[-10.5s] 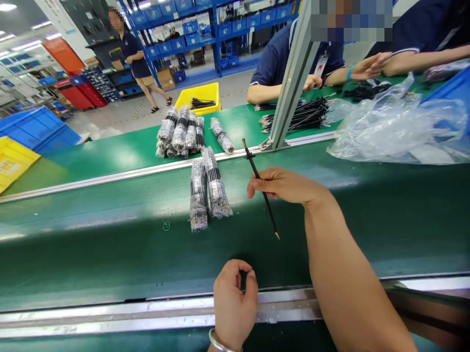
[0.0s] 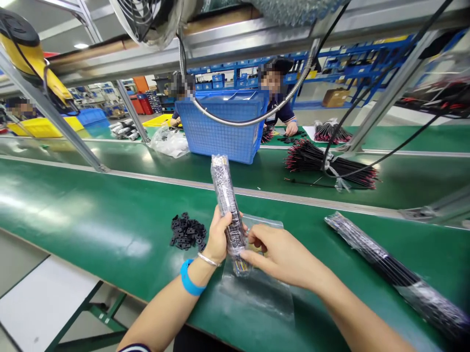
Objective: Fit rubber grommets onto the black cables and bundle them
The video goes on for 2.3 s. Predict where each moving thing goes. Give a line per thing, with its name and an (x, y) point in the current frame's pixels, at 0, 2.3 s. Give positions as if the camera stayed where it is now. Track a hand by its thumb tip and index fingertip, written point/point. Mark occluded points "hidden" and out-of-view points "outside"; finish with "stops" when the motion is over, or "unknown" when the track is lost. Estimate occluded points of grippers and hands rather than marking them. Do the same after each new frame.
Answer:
plastic-wrapped black cable bundle: (230, 213) (208, 213)
left hand: (231, 211)/(235, 213) (197, 195)/(207, 196)
right hand: (244, 250)/(254, 250) (257, 260)/(240, 237)

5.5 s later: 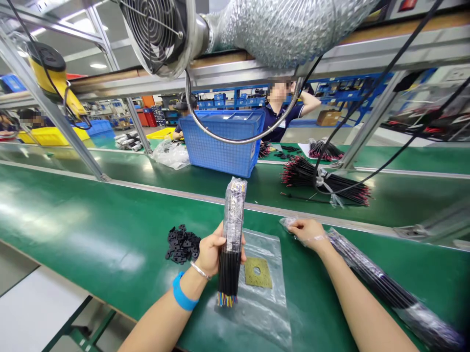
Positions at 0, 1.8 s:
left hand: (226, 239)/(237, 228) (217, 230)/(227, 226)

